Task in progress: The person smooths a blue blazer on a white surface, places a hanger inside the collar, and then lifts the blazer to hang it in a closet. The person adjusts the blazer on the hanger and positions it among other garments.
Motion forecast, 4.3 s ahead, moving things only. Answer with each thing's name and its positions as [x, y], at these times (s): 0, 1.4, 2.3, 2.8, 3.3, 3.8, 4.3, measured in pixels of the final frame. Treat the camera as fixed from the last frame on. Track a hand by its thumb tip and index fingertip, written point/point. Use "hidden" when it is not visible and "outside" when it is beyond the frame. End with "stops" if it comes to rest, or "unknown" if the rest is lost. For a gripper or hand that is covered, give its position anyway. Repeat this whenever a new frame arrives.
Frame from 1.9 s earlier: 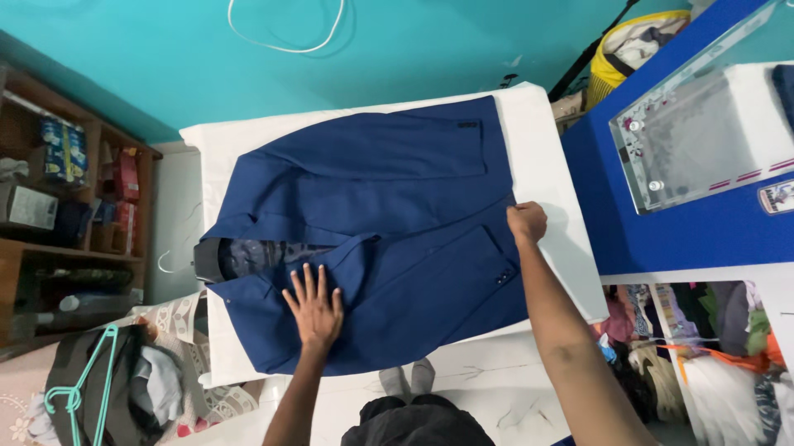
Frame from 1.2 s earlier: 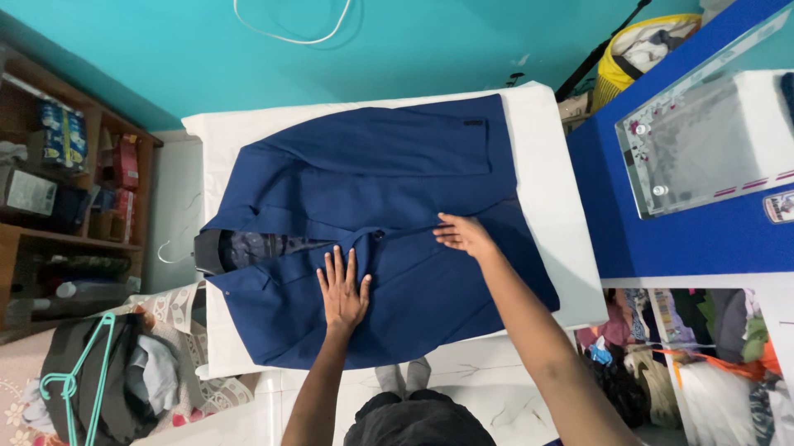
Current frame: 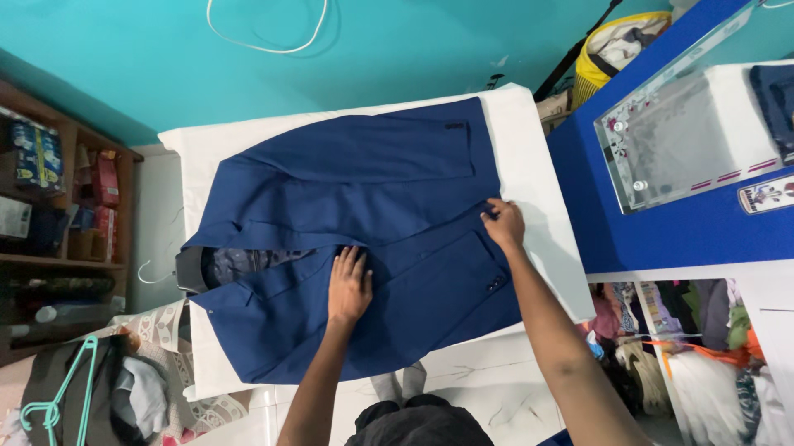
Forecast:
left hand: [368, 271]/[362, 253] [323, 288]/[313, 263] [324, 272]/[313, 262] [319, 247]/[307, 254] [295, 247]/[274, 251] [290, 248]/[278, 253] [339, 233]/[337, 225]
right hand: [483, 216]/[490, 202] [500, 226]/[499, 217] [502, 185]/[504, 190] [500, 187]/[503, 190] [497, 191]/[502, 193] [500, 193]/[502, 192] [438, 224]/[430, 212]

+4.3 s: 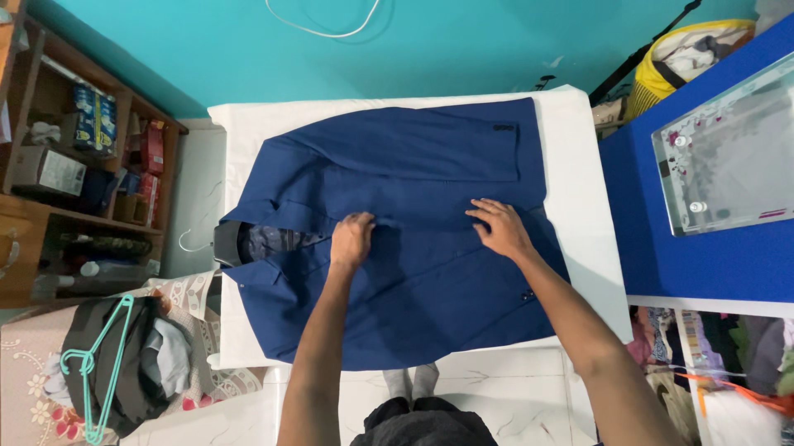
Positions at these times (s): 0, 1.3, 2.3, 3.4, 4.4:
left hand: [373, 223]/[372, 215] [341, 210]/[334, 198] [375, 199]/[357, 175] [353, 254]/[338, 232] [282, 322]/[264, 331]
right hand: [475, 224]/[468, 212] [511, 185]/[513, 182] [517, 164]/[534, 146] [513, 214]/[536, 195] [546, 293]/[570, 287]

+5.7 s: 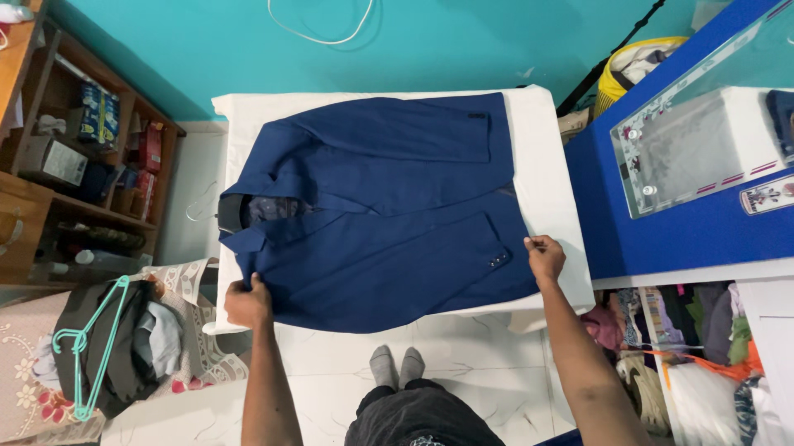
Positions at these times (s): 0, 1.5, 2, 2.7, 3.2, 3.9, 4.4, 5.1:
left hand: [257, 275]/[246, 286] [310, 255]/[289, 230] [351, 239]/[332, 207] [366, 226]/[342, 195] [366, 227]/[343, 196] [369, 221]/[346, 192] stops
right hand: [524, 238]/[530, 240] [459, 228]/[471, 207] [348, 198]/[348, 194] [289, 219]/[288, 211] [280, 214]/[278, 208] [423, 194]/[436, 168] [476, 172]/[501, 151] [432, 64]/[438, 66]

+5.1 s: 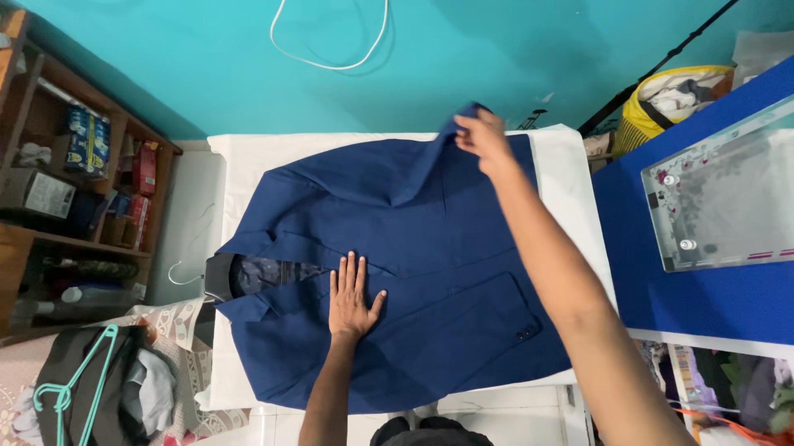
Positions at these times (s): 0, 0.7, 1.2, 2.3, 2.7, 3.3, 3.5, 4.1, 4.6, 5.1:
left hand: [384, 291]/[359, 257] [382, 290]/[358, 256] [383, 286]/[362, 254] [345, 268]/[350, 260] [339, 271]/[339, 248] [391, 279]/[381, 249] [389, 242]/[374, 215] [353, 191]/[339, 163] [379, 214]/[364, 192] [377, 247]/[372, 244]
right hand: [457, 119]/[462, 119] [323, 205]/[323, 198] [531, 214]/[537, 205] [529, 216]/[536, 212] [538, 225]/[547, 215] [456, 247]/[467, 221] unknown

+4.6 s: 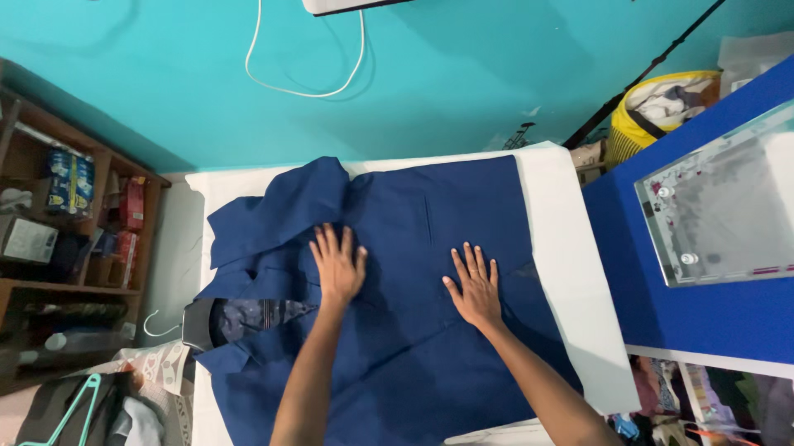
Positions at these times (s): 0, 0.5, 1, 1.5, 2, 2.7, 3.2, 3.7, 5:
left hand: [364, 248]/[347, 226] [364, 283]/[359, 280] [363, 284]/[359, 280] [363, 303]/[361, 295] [377, 327]/[358, 294] [404, 393]/[391, 357] [366, 381]/[360, 354] [223, 276]/[196, 260] [310, 257]/[309, 242]
right hand: [445, 278]/[455, 249] [467, 277]/[465, 268] [469, 278]/[466, 272] [479, 281]/[472, 273] [488, 288]/[487, 262] [463, 363]/[468, 330] [443, 338]/[455, 312] [311, 307]/[311, 283] [484, 172]/[487, 182]

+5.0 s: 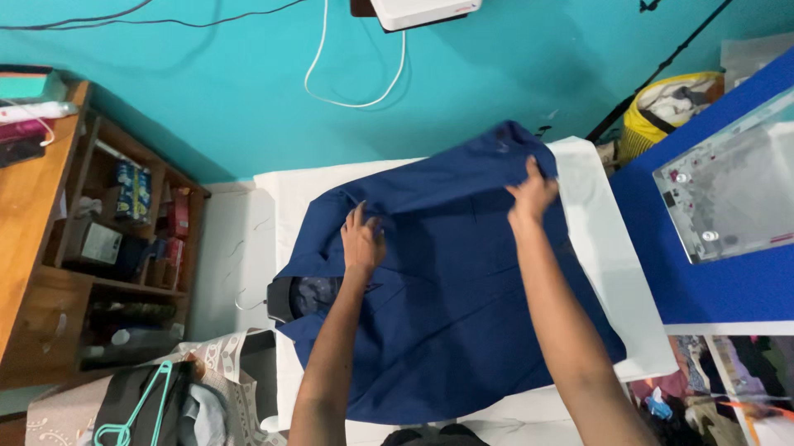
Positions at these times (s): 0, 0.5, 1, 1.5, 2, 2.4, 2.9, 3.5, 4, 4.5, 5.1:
left hand: [381, 233]/[380, 220] [401, 250]/[398, 230] [406, 254]/[400, 238] [450, 263]/[441, 235] [449, 262]/[441, 236] [467, 302]/[458, 272] [469, 337]/[460, 306] [471, 338]/[462, 306] [489, 369]/[483, 338] stops
right hand: [531, 154]/[532, 164] [527, 230]/[533, 228] [542, 243]/[548, 235] [472, 248]/[491, 226] [503, 249]/[528, 230] [501, 286]/[518, 259] [493, 322]/[509, 291] [493, 322]/[510, 292] [506, 330]/[527, 299] stops

